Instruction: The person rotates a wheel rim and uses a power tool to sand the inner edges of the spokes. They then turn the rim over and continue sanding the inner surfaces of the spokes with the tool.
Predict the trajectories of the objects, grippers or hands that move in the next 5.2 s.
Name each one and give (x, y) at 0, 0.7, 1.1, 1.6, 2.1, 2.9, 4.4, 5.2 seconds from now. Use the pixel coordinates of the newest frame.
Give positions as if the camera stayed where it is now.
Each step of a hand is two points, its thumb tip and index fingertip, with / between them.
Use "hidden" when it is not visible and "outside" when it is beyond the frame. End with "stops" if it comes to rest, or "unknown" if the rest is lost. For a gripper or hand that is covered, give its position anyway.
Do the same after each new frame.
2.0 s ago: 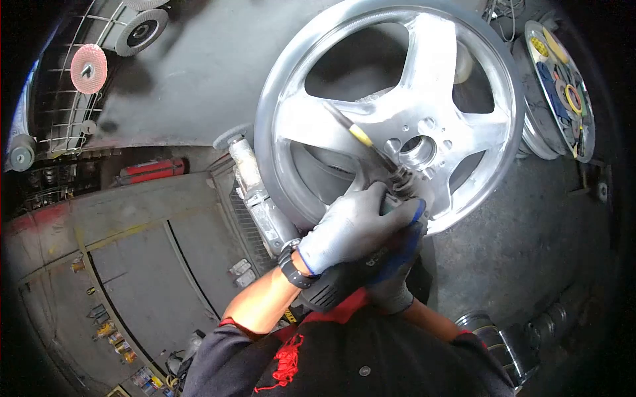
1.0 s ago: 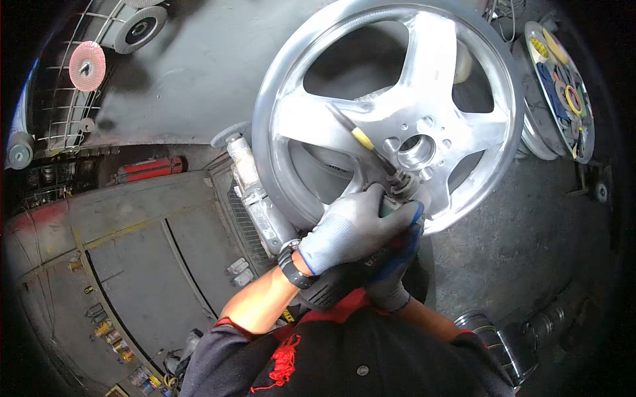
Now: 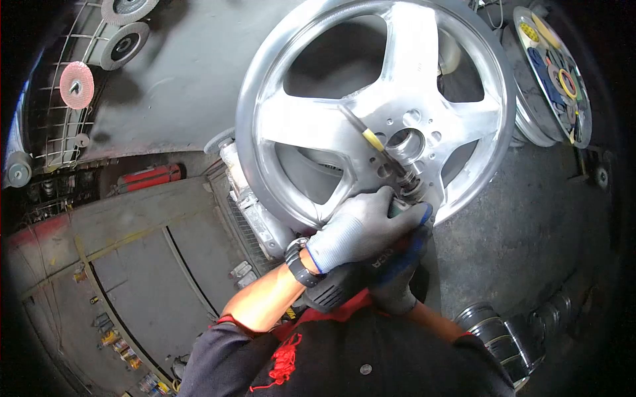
silver five-spoke wheel rim: (379, 114) (379, 114) (379, 114) (379, 114) (379, 114) (379, 114) (381, 121) (382, 79)
green angle grinder with sanding shaft: (392, 224) (391, 227) (360, 226) (353, 223) (410, 234) (542, 313) (602, 172) (605, 249)
left hand: (421, 208)/(386, 206) (420, 211)/(384, 207) (384, 203)/(359, 191) (377, 199)/(351, 200) (433, 207)/(415, 210) (455, 351)/(472, 261) (301, 202)/(293, 196) (238, 104)/(233, 90)
right hand: (362, 244)/(398, 200) (405, 224)/(398, 198) (388, 211)/(366, 195) (381, 219)/(362, 193) (426, 233)/(405, 213) (547, 367)/(577, 242) unknown

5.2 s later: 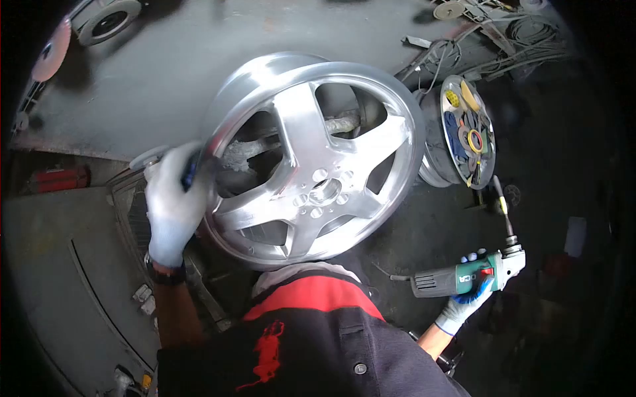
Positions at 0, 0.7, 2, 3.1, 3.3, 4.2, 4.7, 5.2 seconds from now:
silver five-spoke wheel rim: (313, 164) (297, 166) (277, 192) (265, 168) (265, 167) (275, 157) (275, 163) (280, 159)
green angle grinder with sanding shaft: (476, 275) (472, 268) (474, 256) (470, 301) (462, 315) (431, 339) (433, 337) (431, 330)
left hand: (205, 170)/(200, 154) (327, 273)/(322, 270) (146, 262)/(139, 247) (149, 176)/(139, 163) (149, 184)/(141, 168) (191, 249)/(179, 235) (173, 246)/(165, 235) (165, 216)/(152, 202)
right hand: (490, 278)/(494, 249) (489, 270)/(483, 243) (494, 267)/(485, 225) (492, 313)/(488, 279) (483, 328)/(481, 293) (449, 355)/(452, 320) (450, 355)/(454, 320) (448, 347)/(451, 314)

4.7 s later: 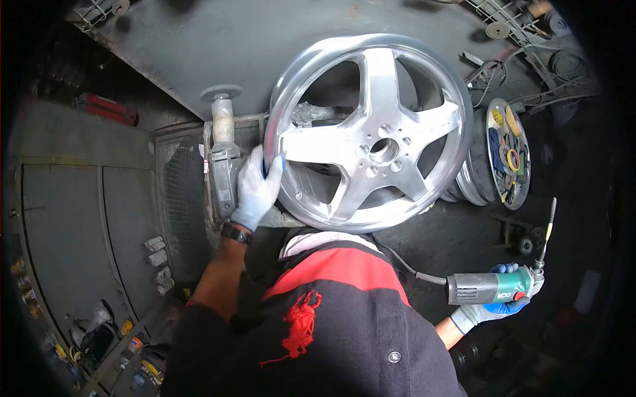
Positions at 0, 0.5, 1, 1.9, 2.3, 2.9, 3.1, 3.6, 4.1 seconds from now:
green angle grinder with sanding shaft: (508, 286) (503, 283) (491, 239) (406, 211) (410, 194) (414, 190) (408, 193) (398, 206) (397, 200)
left hand: (281, 156)/(274, 147) (292, 121)/(281, 108) (281, 174)/(267, 163) (407, 183)/(412, 167) (405, 161)/(418, 152) (396, 146)/(419, 139) (393, 158)/(416, 154) (386, 170)/(400, 171) (379, 166)/(401, 162)
right hand: (526, 299)/(524, 263) (521, 296)/(519, 262) (515, 244)/(505, 206) (398, 215)/(435, 174) (412, 191)/(438, 169) (412, 191)/(458, 160) (395, 199)/(450, 171) (384, 217)/(435, 178) (381, 212)/(437, 175)

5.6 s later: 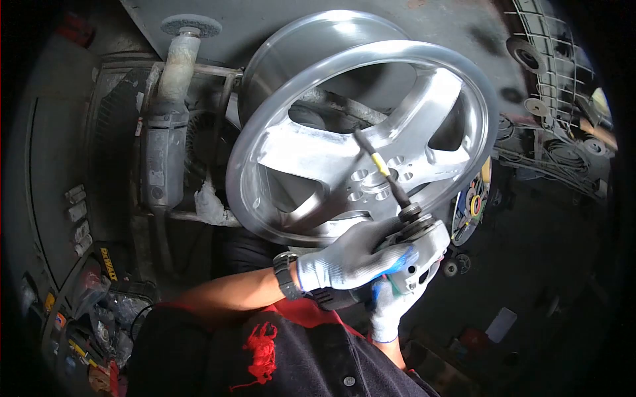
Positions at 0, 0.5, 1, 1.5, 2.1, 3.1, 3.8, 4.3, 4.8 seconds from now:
green angle grinder with sanding shaft: (392, 273) (394, 274) (370, 277) (425, 289) (455, 327) (471, 311) (469, 273) (480, 252) (489, 295)
left hand: (410, 253)/(416, 226) (414, 253)/(418, 224) (388, 263)/(395, 233) (436, 292)/(442, 259) (286, 81)/(298, 43) (263, 143)/(262, 102) (269, 151)/(268, 92) (247, 149)/(251, 114) (318, 51)/(325, 32)
right hand: (365, 272)/(431, 248) (373, 272)/(435, 248) (340, 276)/(402, 252) (423, 300)/(422, 258) (468, 339)/(472, 310) (486, 321)/(483, 283) (489, 279)/(473, 244) (496, 256)/(477, 222) (511, 312)/(504, 268)

